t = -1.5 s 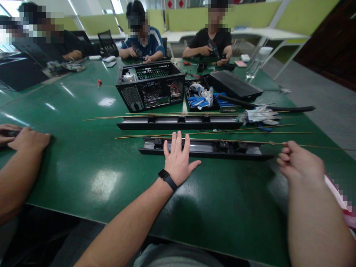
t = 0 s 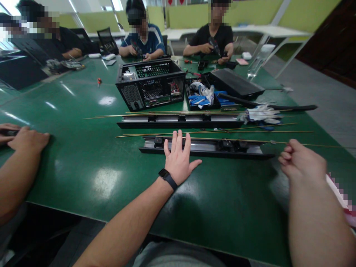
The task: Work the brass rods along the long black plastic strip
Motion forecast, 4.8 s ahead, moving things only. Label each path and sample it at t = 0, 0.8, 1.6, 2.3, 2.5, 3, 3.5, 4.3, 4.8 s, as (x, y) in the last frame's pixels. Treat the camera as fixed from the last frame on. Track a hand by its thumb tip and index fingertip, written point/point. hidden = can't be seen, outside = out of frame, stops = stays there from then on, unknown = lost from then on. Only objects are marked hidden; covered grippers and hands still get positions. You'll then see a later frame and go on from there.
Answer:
thin brass rod: (249, 141) (248, 141) (244, 141) (239, 140) (237, 141) (235, 142) (232, 142) (230, 142) (227, 141)
right hand: (281, 141)/(293, 145) (281, 143)/(284, 142) unknown

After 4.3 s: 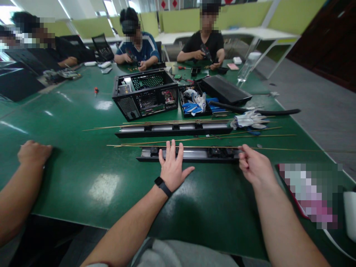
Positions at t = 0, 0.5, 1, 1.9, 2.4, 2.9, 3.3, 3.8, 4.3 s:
thin brass rod: (220, 148) (217, 147) (216, 147) (213, 146) (211, 146) (210, 145) (208, 145) (203, 145) (199, 145)

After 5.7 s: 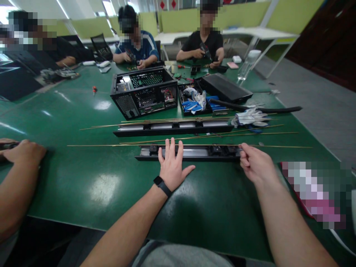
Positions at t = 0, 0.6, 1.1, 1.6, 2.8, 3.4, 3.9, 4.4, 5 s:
thin brass rod: (190, 145) (186, 146) (182, 146) (179, 146) (174, 143) (171, 143) (167, 143) stops

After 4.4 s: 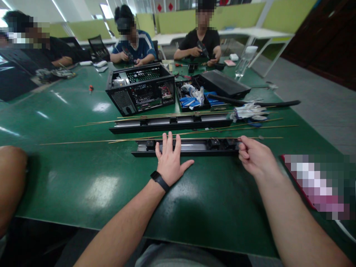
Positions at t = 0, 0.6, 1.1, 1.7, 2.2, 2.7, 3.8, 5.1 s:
thin brass rod: (162, 139) (162, 139) (164, 139) (167, 139) (176, 140) (169, 139) (193, 139) (215, 139)
right hand: (235, 132)/(242, 138) (240, 136)/(243, 138) (241, 138)/(245, 139) (243, 139)/(244, 137) (259, 137)/(260, 136) (241, 132)/(246, 137) (258, 137)/(258, 137) (253, 134)/(258, 137)

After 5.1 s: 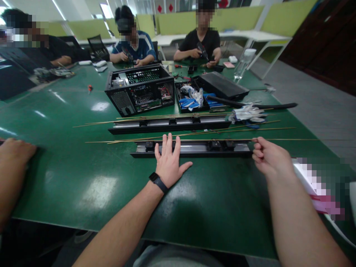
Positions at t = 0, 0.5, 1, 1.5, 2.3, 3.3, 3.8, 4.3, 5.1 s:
thin brass rod: (214, 140) (214, 140) (219, 139) (223, 140) (228, 139) (231, 140) (233, 141) stops
right hand: (251, 136)/(256, 139) (243, 135)/(247, 139) (248, 137)/(247, 139) (253, 137)/(254, 139) (253, 136)/(252, 138) (253, 139)/(254, 139) (248, 135)/(252, 140) (255, 137)/(255, 140) (249, 135)/(255, 141)

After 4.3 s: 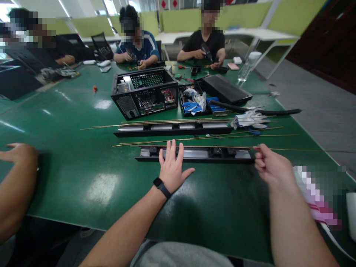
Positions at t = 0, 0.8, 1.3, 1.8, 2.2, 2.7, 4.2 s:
right hand: (256, 144)/(256, 148) (251, 142)/(256, 148) (262, 148)/(263, 147) (258, 145)/(260, 148) (246, 144)/(247, 147) unknown

